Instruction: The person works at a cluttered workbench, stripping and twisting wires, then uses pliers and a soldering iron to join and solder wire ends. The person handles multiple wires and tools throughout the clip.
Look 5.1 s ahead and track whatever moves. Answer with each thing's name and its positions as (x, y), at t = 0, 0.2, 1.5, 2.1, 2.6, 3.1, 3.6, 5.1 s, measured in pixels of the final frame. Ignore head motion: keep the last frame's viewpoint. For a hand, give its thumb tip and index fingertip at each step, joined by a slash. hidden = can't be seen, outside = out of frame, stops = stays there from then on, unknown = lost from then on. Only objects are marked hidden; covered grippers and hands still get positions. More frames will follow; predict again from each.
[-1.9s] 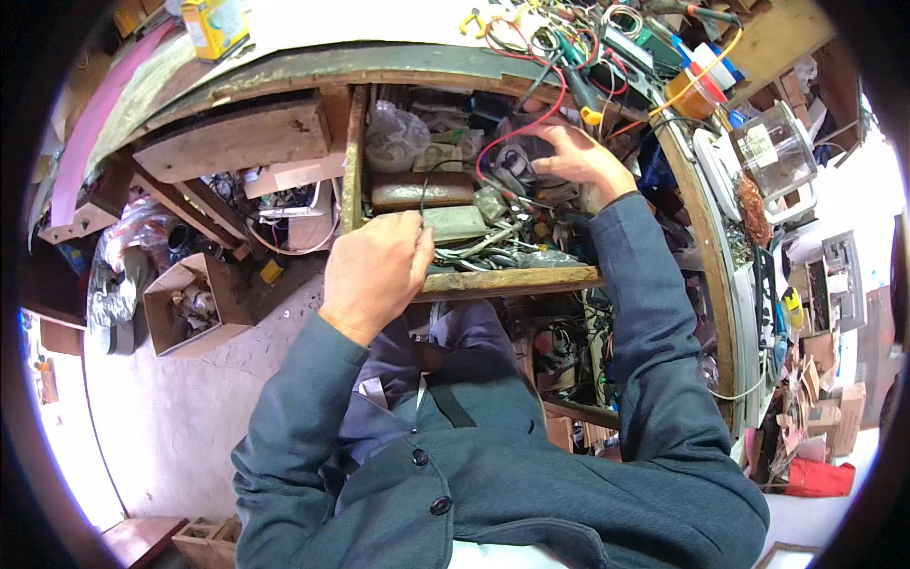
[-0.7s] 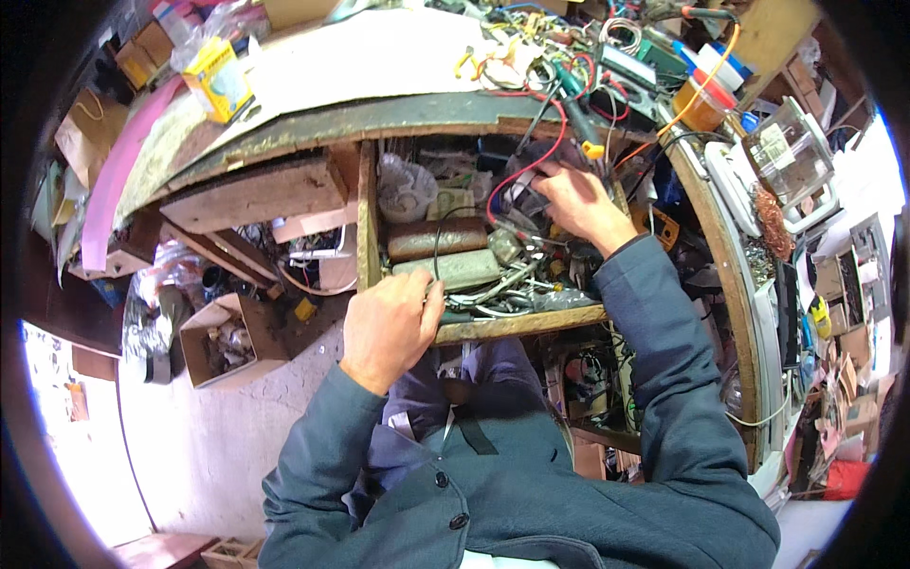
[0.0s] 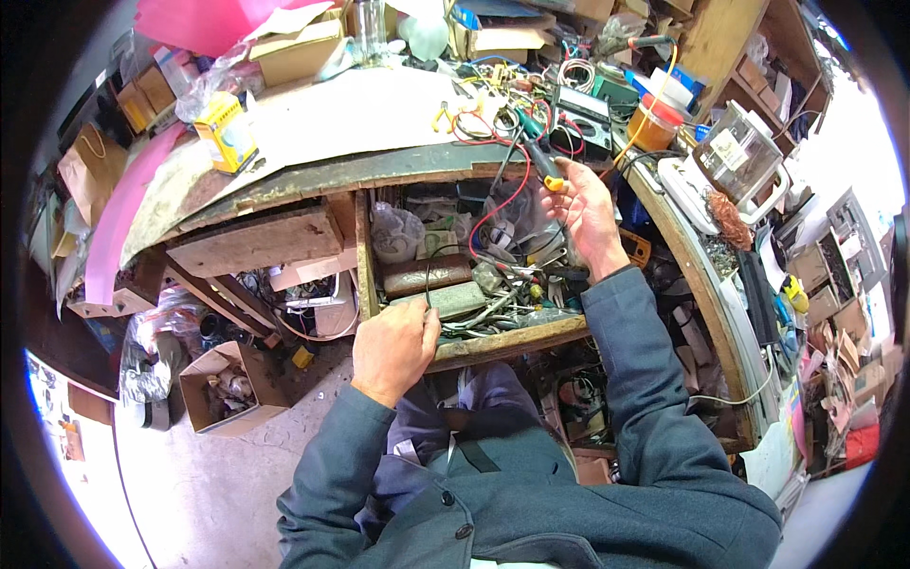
short black cable: (508, 159) (508, 159) (474, 292) (464, 302) (441, 323) (437, 307) (431, 315) (298, 349)
left hand: (434, 315)/(423, 316) (435, 313)/(424, 316) (411, 323)/(411, 296) (391, 325)/(388, 320) (372, 350)/(370, 343) (337, 347)/(339, 333) (332, 355)/(335, 341) (345, 391)/(346, 377)
right hand: (567, 171)/(556, 165) (546, 174)/(553, 157) (467, 310)/(467, 304) (452, 328)/(454, 320) (444, 313)/(434, 302) (441, 304)/(440, 301) (431, 310)/(430, 309) (370, 365)/(362, 366)

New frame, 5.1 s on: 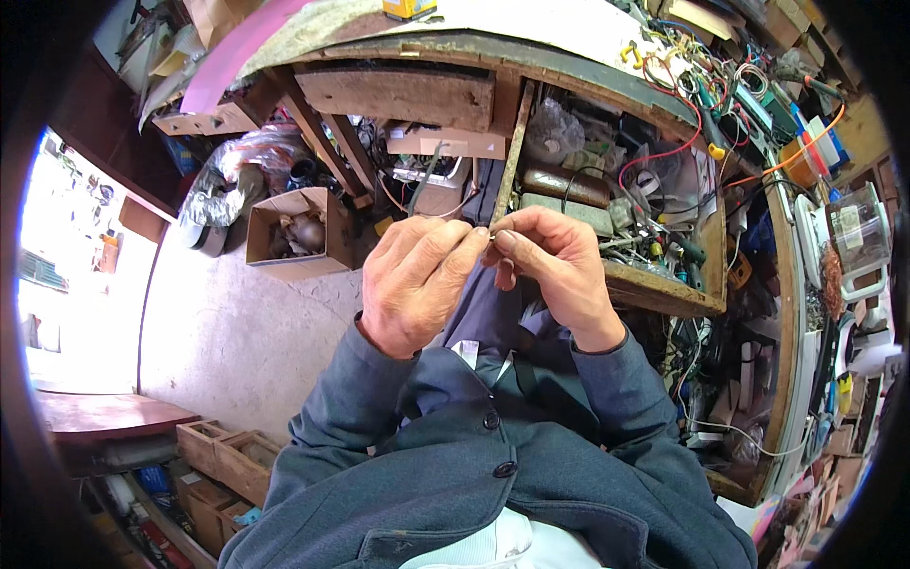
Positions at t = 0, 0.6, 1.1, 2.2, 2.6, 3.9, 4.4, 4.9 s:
short black cable: (415, 199) (483, 239) (460, 224) (481, 283) (482, 300) (476, 259) (487, 322) (486, 339)
left hand: (462, 251)/(478, 233) (463, 245)/(469, 230) (454, 237)/(446, 226) (459, 235)/(459, 235) (463, 221)/(470, 217) (474, 268)/(459, 283) (480, 306)/(465, 338) (467, 327)/(451, 372)
right hand: (504, 234)/(491, 233) (501, 235)/(488, 235) (468, 267)/(462, 222) (474, 235)/(489, 234) (473, 244)/(490, 246) (489, 292)/(499, 279) (499, 333)/(517, 321) (500, 377)/(525, 360)

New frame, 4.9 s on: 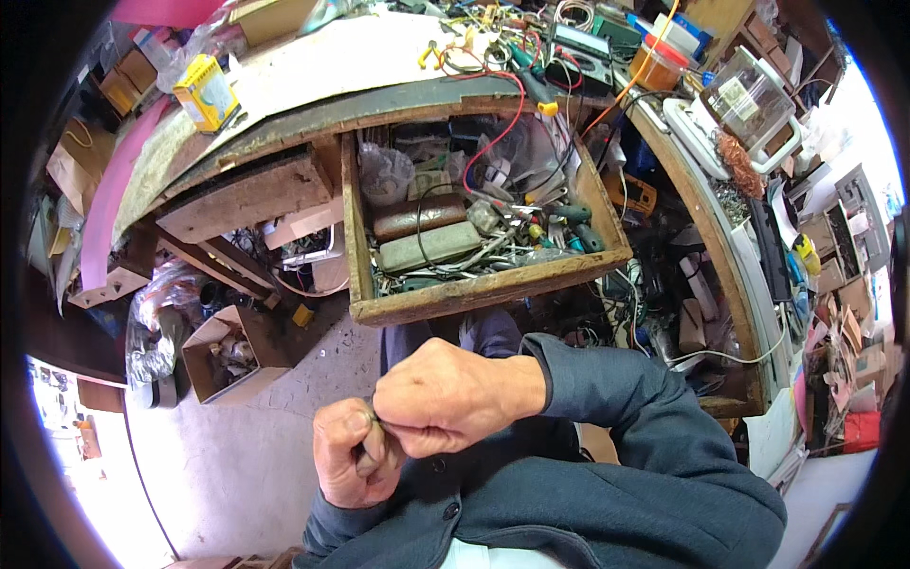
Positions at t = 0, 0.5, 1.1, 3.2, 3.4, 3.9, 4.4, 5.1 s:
short black cable: (375, 414) (377, 412) (350, 349) (284, 342) (282, 330) (279, 308) (290, 344) (385, 409)
thin brown wire: hidden (361, 431) (333, 367) (280, 289) (292, 299) (293, 310) (293, 331) (296, 364)
left hand: (352, 412)/(362, 454) (325, 421)/(336, 470) (300, 351)/(309, 386) (270, 279)/(271, 298) (255, 268)/(252, 293) (251, 251)/(252, 263) (248, 265)/(259, 277) (214, 296)/(219, 300)
right hand: (406, 440)/(418, 418) (436, 458)/(444, 435) (382, 356)/(370, 342) (322, 286)/(328, 293) (303, 261)/(315, 282) (292, 339)/(310, 339) (320, 381)/(336, 378) (425, 472)/(439, 467)

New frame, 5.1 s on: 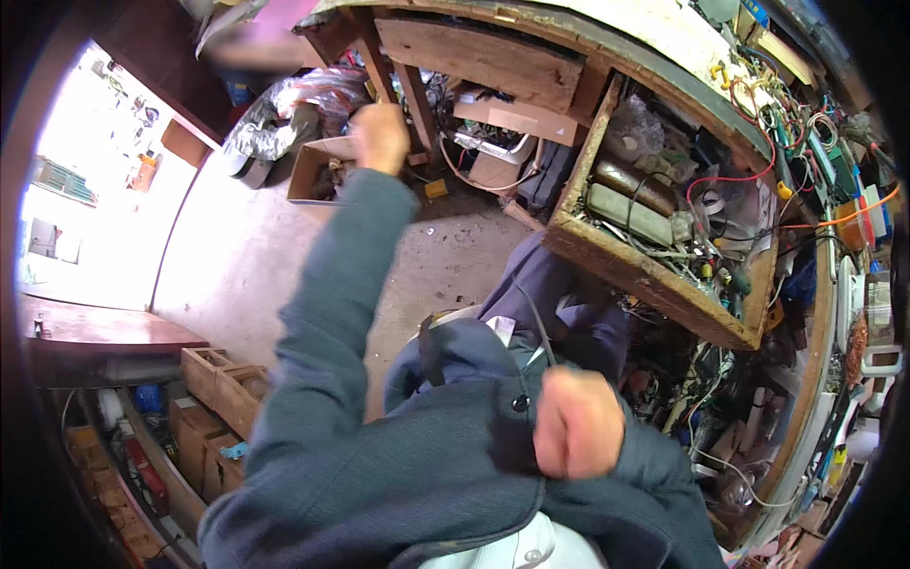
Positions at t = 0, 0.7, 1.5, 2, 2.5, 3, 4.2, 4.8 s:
short black cable: (537, 321) (560, 178) (546, 185) (511, 213) (478, 157) (440, 171) hidden hidden
thin brown wire: (468, 224) (461, 271) (482, 266) (494, 263) (454, 172) hidden hidden hidden
thin blue wire: hidden hidden hidden hidden (511, 194) (491, 234) (718, 349) (791, 126)
left hand: (385, 117)/(387, 123) (529, 230)/(543, 192) (533, 197)/(540, 189) (517, 168)/(524, 169) (409, 113)/(425, 116) (400, 112)/(407, 114) (308, 124)/(301, 137) (405, 142)/(412, 142)
right hand: (526, 402)/(548, 406) (581, 149)/(571, 171) (554, 167)/(565, 166) (543, 192)/(557, 192) (565, 237)/(565, 238) (530, 312)/(540, 307) (685, 368)/(679, 379) (798, 164)/(788, 154)

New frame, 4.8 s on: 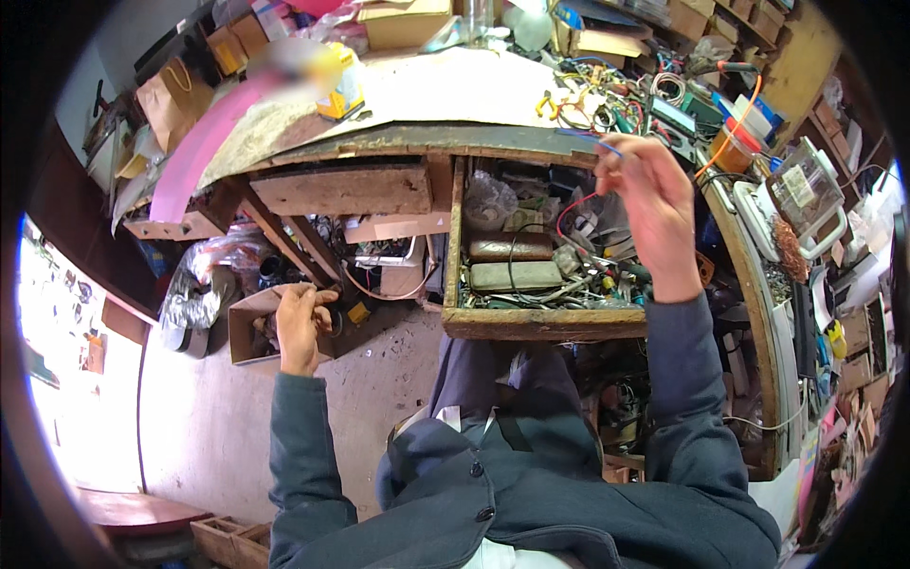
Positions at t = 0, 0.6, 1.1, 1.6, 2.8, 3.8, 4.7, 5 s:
thin brown wire: hidden (493, 278) (483, 273) (475, 268) (499, 242) (501, 237) (491, 237) (503, 222)
thin blue wire: (593, 139) (500, 109) stops
metal needle-nose pliers: hidden hidden hidden hidden (528, 296) (507, 286) (496, 287) (484, 273)
left hand: (310, 291)/(316, 288) (455, 289)/(464, 276) (494, 280)/(498, 265) (465, 266)/(464, 258) (467, 255)/(471, 252) (466, 255)/(469, 247) (469, 264)/(473, 249) (495, 280)/(501, 272)
right hand: (625, 160)/(612, 158) (529, 115)/(528, 105) (634, 117)/(633, 120) (638, 183)/(632, 182) (552, 292)/(565, 290) (529, 300)/(520, 330) (513, 307)/(523, 337) (493, 314)/(505, 308)

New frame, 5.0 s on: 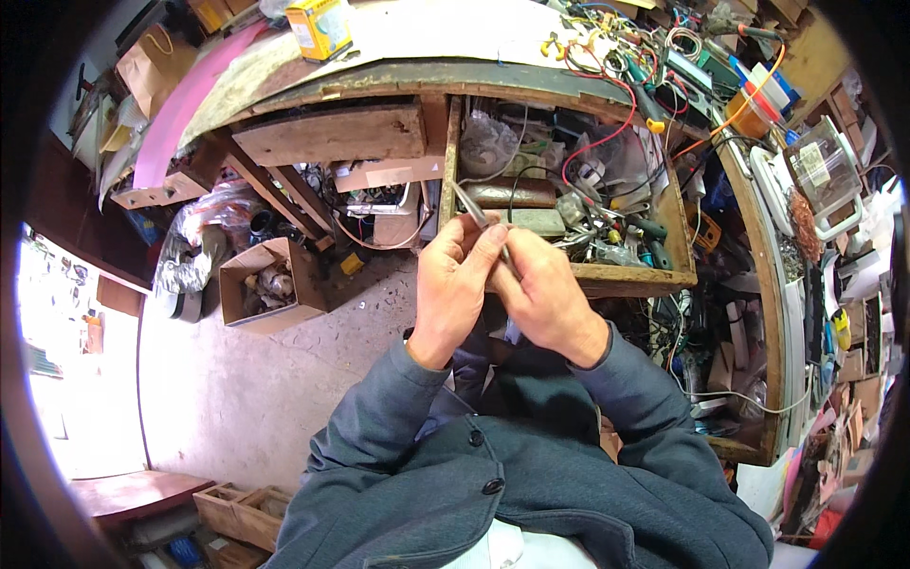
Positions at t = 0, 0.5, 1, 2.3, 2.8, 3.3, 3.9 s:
thin brown wire: (503, 164) (490, 194) (495, 202) (491, 202) (479, 159) (487, 167) (499, 181)
metal needle-nose pliers: (481, 219) (465, 217) (479, 230) (479, 235) (453, 185) (471, 187) (478, 193)
left hand: (493, 227)/(500, 219) (475, 230)/(479, 231) (486, 246)/(485, 228) (479, 248)/(500, 250) (457, 194)/(476, 194) (479, 201)/(492, 201) (483, 207)/(494, 206)
right hand: (490, 266)/(503, 259) (518, 218)/(517, 200) (498, 217)/(503, 205) (498, 215)/(496, 210) (284, 535)/(245, 523) (548, 42)/(551, 43) (537, 14)/(536, 15)

